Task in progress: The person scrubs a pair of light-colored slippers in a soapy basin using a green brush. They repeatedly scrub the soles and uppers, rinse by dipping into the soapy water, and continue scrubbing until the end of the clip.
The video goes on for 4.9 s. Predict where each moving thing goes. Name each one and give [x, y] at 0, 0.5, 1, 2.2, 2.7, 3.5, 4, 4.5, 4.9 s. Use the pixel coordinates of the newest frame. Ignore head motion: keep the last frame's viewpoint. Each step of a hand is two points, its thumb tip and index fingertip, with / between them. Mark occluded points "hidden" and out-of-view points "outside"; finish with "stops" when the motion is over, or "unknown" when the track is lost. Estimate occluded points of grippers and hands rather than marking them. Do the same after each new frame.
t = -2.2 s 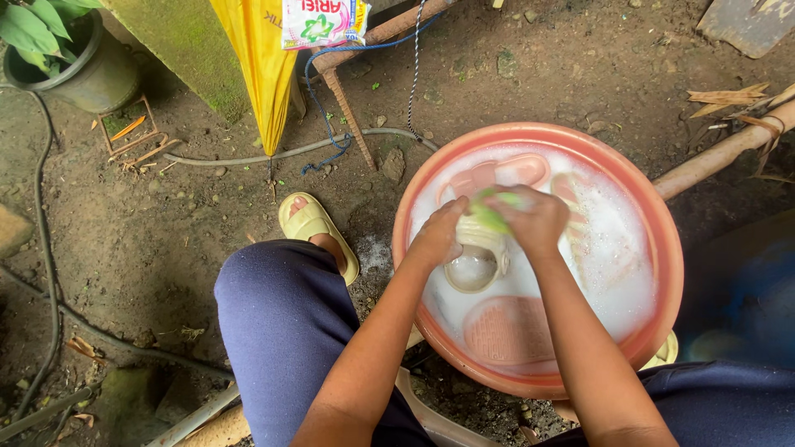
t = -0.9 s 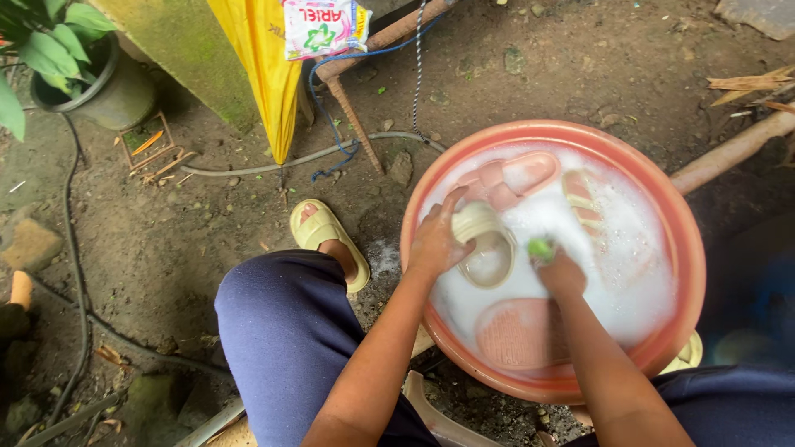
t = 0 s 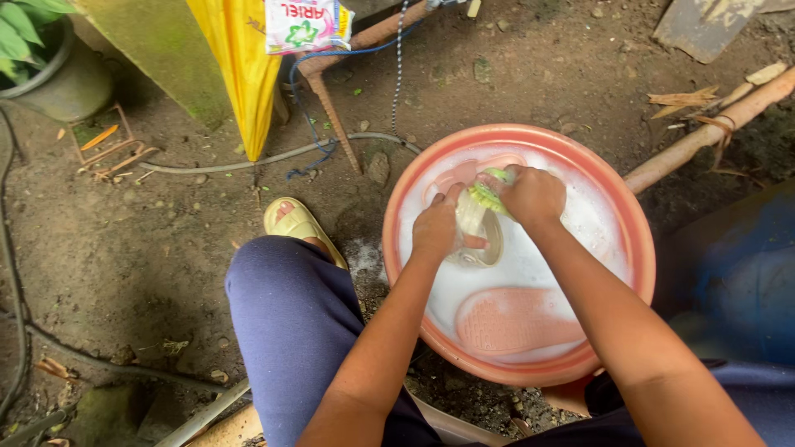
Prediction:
green scrub brush: [492, 191] [498, 208] [489, 202] [512, 228] [516, 234] [536, 257] [498, 218] [509, 233] [498, 200]
cream slipper with striped sole: [477, 230] [476, 241] [474, 241] [490, 219] [492, 217] [486, 224] [478, 213] [487, 221] [486, 230]
left hand: [484, 252]/[463, 185] [475, 265]/[460, 199] [479, 268]/[461, 203] [508, 246]/[483, 194] [506, 243]/[480, 191] [495, 252]/[466, 193] [485, 230]/[466, 191] [493, 236]/[475, 197] [492, 237]/[470, 191]
right hand: [477, 182]/[505, 179] [476, 194]/[514, 197] [474, 194]/[502, 190] [516, 225]/[527, 205] [516, 221]/[527, 216] [525, 255]/[541, 244] [481, 231]/[520, 191] [496, 246]/[526, 202] [478, 209]/[503, 162]

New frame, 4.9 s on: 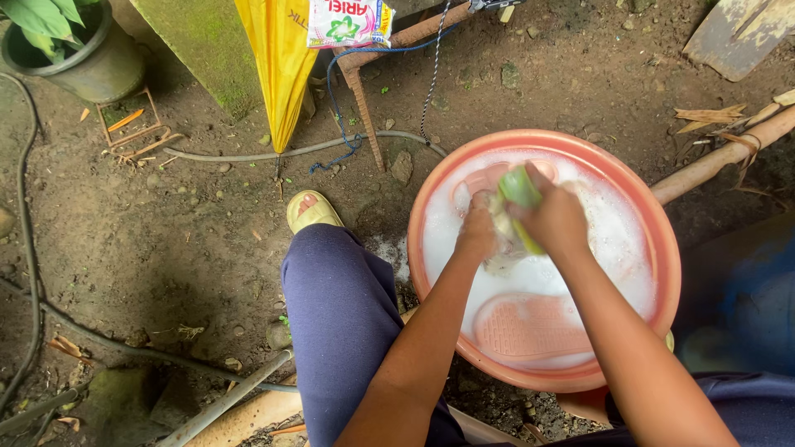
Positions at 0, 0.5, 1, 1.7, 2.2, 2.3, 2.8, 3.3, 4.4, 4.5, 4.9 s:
green scrub brush: [522, 202] [561, 224] [565, 225] [582, 246] [547, 237] [546, 227] [565, 247] [529, 277] [518, 249] [528, 249] [523, 266]
cream slipper with striped sole: [503, 232] [550, 258] [555, 255] [545, 254] [522, 241] [532, 248] [529, 240] [510, 232] [487, 231] [491, 234] [498, 233]
left hand: [509, 240]/[490, 193] [540, 273]/[539, 221] [544, 277]/[541, 221] [550, 271]/[515, 201] [544, 254]/[492, 195] [546, 263]/[515, 210] [541, 257]/[523, 198] [529, 256]/[499, 192] [489, 249]/[489, 201] [499, 237]/[480, 205] [510, 247]/[500, 206]
right hand: [502, 209]/[529, 166] [532, 211]/[556, 198] [534, 213]/[560, 201] [557, 237]/[573, 199] [532, 243]/[550, 197] [530, 230]/[550, 190] [551, 248]/[576, 208] [521, 274]/[534, 268] [519, 242]/[526, 248] [529, 251]/[540, 263] [544, 248]/[530, 269]

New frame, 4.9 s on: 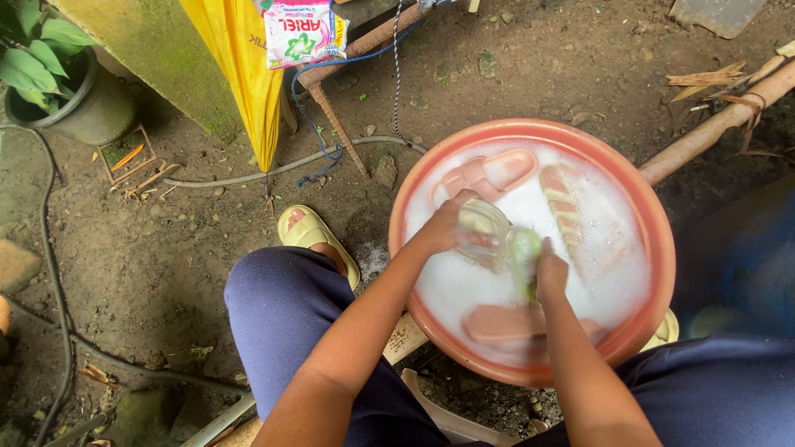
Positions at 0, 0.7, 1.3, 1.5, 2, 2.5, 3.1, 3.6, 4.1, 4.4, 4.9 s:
green scrub brush: [527, 261] [485, 225] [526, 261] [504, 198] [480, 207] [480, 213] [451, 211] [534, 269] [470, 210] [496, 230] [519, 256]
cream slipper with striped sole: [483, 233] [488, 254] [485, 233] [485, 234] [469, 239] [458, 231] [442, 234] [483, 237] [461, 228] [470, 229] [482, 231]
left hand: [494, 247]/[484, 205] [514, 251]/[518, 210] [488, 242]/[479, 197] [495, 251]/[487, 195] [479, 246]/[467, 195] [465, 201]/[448, 196] [450, 204]/[446, 196] [476, 230]/[449, 208] [455, 241]/[448, 191] [470, 250]/[447, 202] [462, 233]/[454, 199]
right hand: [547, 241]/[535, 263] [530, 217]/[526, 223] [534, 245]/[532, 260] [514, 196]/[515, 206] [493, 200]/[495, 210] [489, 208]/[489, 225] [460, 204]/[467, 219] [548, 256]/[550, 273] [482, 200]/[490, 234] [502, 216]/[516, 229] [527, 242]/[531, 257]

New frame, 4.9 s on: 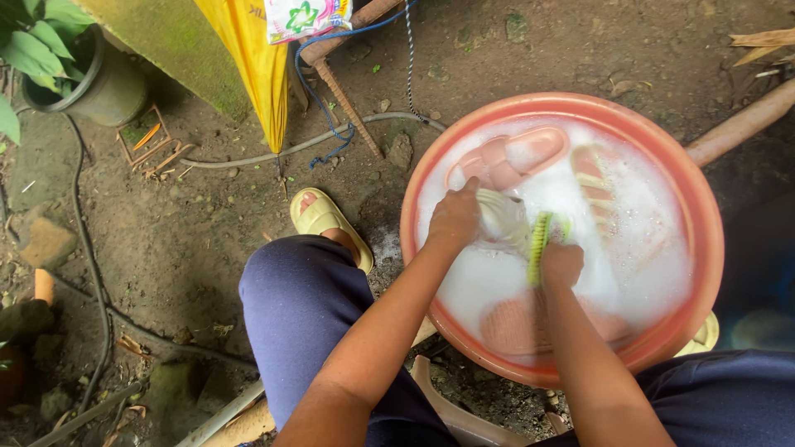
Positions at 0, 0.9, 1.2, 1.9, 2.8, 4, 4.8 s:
green scrub brush: [543, 246] [503, 207] [512, 215] [549, 240] [520, 204] [572, 214] [582, 205]
cream slipper with striped sole: [502, 221] [485, 215] [487, 214] [501, 221] [502, 222] [529, 216] [547, 237]
left hand: [479, 223]/[472, 186] [476, 229]/[473, 182] [477, 227]/[472, 186] [502, 244]/[477, 180] [503, 228]/[492, 182] [543, 242]/[512, 187] [562, 270]/[530, 207]
right hand: [553, 231]/[557, 246] [513, 197]/[516, 197] [525, 202]/[530, 202] [546, 259]/[549, 264] [538, 221]/[540, 209] [590, 213]/[597, 214] [600, 212]/[606, 212]

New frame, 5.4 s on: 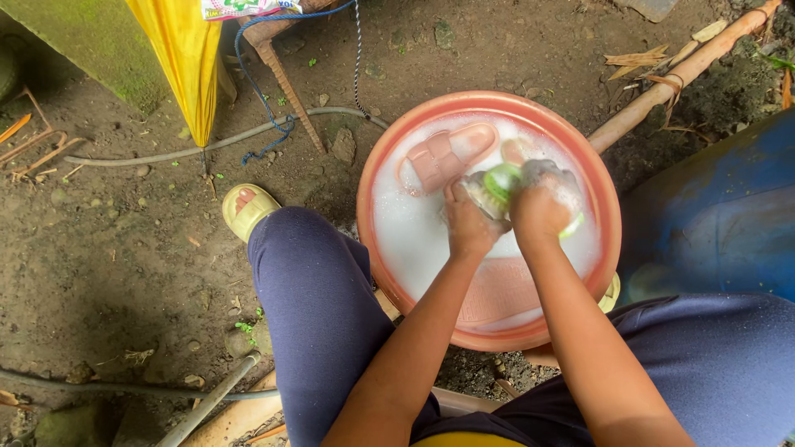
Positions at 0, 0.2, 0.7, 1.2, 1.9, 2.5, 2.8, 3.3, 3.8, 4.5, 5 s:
green scrub brush: [512, 187] [480, 172] [478, 170] [474, 172] [472, 194] [487, 219] [427, 207] [454, 217] [416, 189] [437, 237] [473, 222]
cream slipper with striped sole: [482, 196] [471, 197] [474, 204] [480, 209] [449, 200] [432, 223] [413, 223] [430, 227] [418, 224] [447, 221] [435, 239]
left hand: [515, 217]/[463, 181] [506, 208]/[460, 180] [502, 227]/[459, 178] [505, 230]/[473, 182] [471, 203]/[437, 176] [405, 184]/[407, 194] [407, 201]/[407, 195] [415, 200]/[419, 202] [416, 200]/[422, 202] [420, 204]/[430, 206] [402, 216]/[403, 220]
right hand: [520, 180]/[527, 176] [496, 164]/[515, 155] [488, 169]/[504, 164] [500, 172]/[522, 166] [490, 192]/[491, 189] [480, 206]/[493, 201] [444, 197]/[456, 191] [462, 201]/[472, 202] [425, 178]/[440, 185] [449, 234]/[465, 225] [455, 220]/[482, 217]

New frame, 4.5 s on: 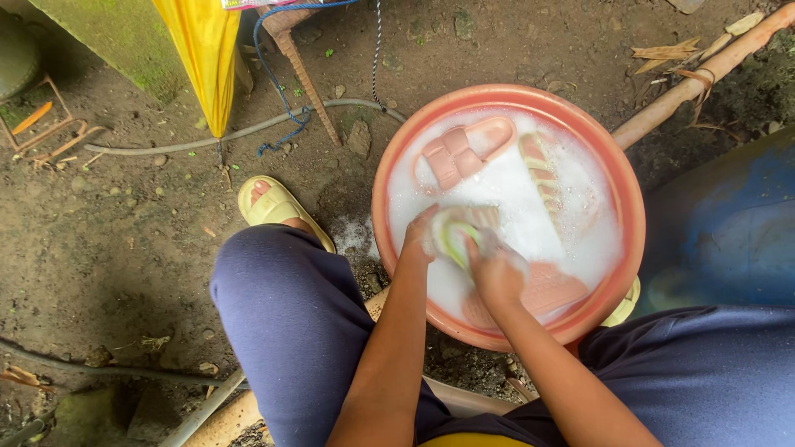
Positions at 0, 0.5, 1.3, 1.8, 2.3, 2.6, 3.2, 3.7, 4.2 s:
green scrub brush: [457, 241] [494, 226] [457, 207] [461, 211] [511, 220] [450, 228] [503, 222] [475, 219] [486, 234]
cream slipper with striped sole: [466, 223] [453, 241] [454, 247] [454, 246] [458, 243] [443, 249] [459, 245] [448, 245] [455, 243]
left hand: [439, 205]/[449, 208] [420, 217]/[421, 220] [441, 220]/[435, 221] [440, 219]/[432, 220] [441, 217]/[434, 220] [425, 214]/[425, 224] [430, 216]/[424, 223] [446, 213]/[432, 221] [462, 224]/[447, 216]
right hand: [470, 238]/[486, 229] [476, 224]/[504, 221] [463, 203]/[476, 207] [468, 201]/[478, 209] [497, 234]/[527, 222] [449, 247]/[468, 219] [473, 233]/[513, 219] [466, 228]/[507, 205] [475, 248]/[510, 220]

